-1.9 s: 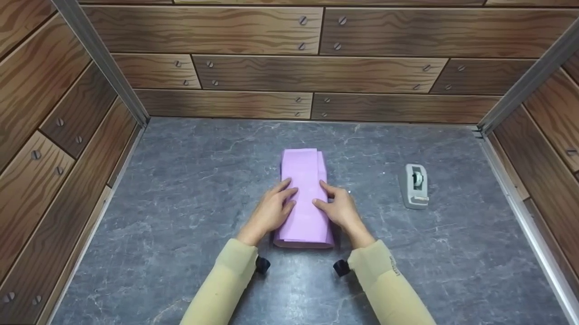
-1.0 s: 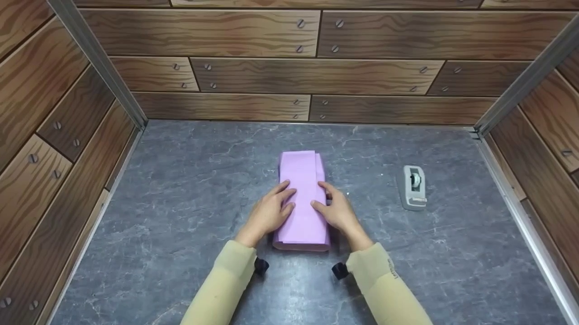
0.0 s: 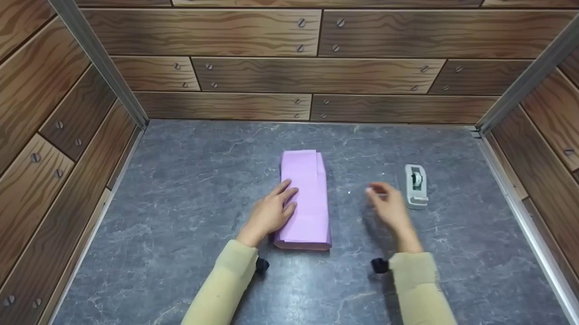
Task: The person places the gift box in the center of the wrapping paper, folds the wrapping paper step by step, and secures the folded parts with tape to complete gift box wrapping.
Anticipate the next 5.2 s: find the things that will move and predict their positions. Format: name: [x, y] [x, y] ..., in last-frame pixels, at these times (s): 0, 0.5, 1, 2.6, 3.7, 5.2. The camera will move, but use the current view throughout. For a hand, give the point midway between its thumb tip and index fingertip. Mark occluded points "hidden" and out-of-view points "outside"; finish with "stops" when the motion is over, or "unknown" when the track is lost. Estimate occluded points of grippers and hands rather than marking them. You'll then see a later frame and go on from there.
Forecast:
right hand: [374, 191] [412, 189] [431, 192] [426, 194] [430, 197] [428, 210]

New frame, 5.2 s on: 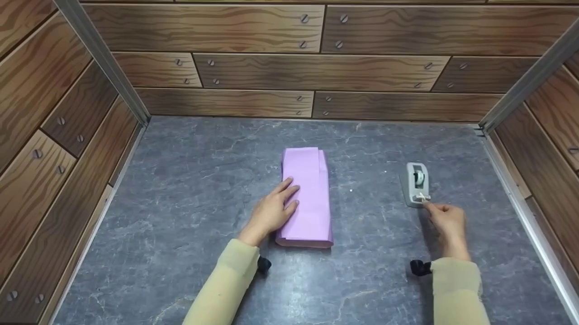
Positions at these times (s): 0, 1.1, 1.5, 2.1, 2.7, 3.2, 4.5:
piece of clear tape: [423, 201] [426, 204] [416, 204] [366, 200] [326, 192] [317, 188] [318, 190]
right hand: [431, 208] [434, 212] [422, 210] [372, 206] [336, 198] [329, 194] [328, 194]

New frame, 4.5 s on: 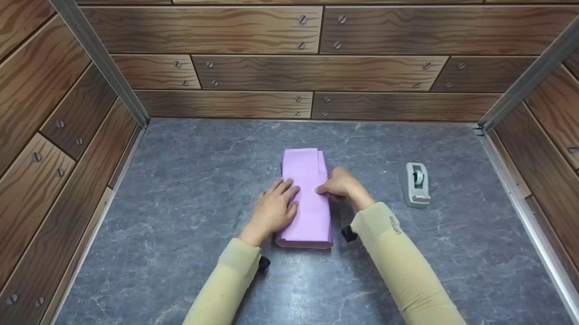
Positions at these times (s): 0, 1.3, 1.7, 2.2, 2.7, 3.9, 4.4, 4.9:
gift box wrapped in purple paper: [304, 197] [304, 197] [304, 197] [304, 197] [304, 197] [310, 178] stops
right hand: [328, 195] [336, 201] [338, 204] [336, 206] [329, 211] [332, 196] stops

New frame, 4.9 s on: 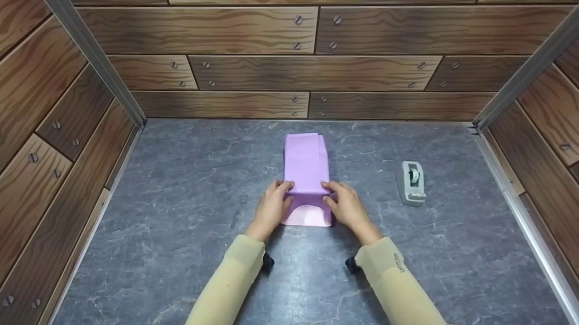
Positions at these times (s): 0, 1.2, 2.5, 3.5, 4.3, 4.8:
right hand: [331, 194] [327, 194] [327, 195] [337, 198] [339, 201] [341, 219]

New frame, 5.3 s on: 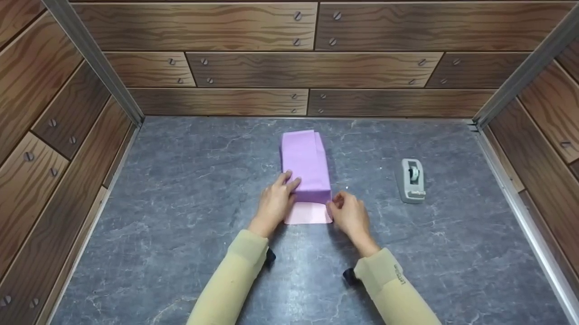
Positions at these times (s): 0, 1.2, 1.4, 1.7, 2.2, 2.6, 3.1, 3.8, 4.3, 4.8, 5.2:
right hand: [338, 206] [338, 214] [338, 212] [331, 210] [325, 218] [326, 220] [324, 227] [317, 235] [327, 217] [321, 228] [314, 243]

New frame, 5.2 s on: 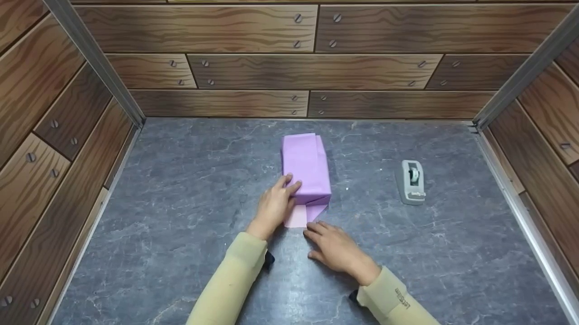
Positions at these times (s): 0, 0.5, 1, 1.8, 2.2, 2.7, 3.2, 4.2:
left hand: [306, 193] [307, 193] [307, 193] [306, 197] [289, 192] [294, 201] [292, 205] [289, 214]
right hand: [314, 244] [329, 213] [324, 198] stops

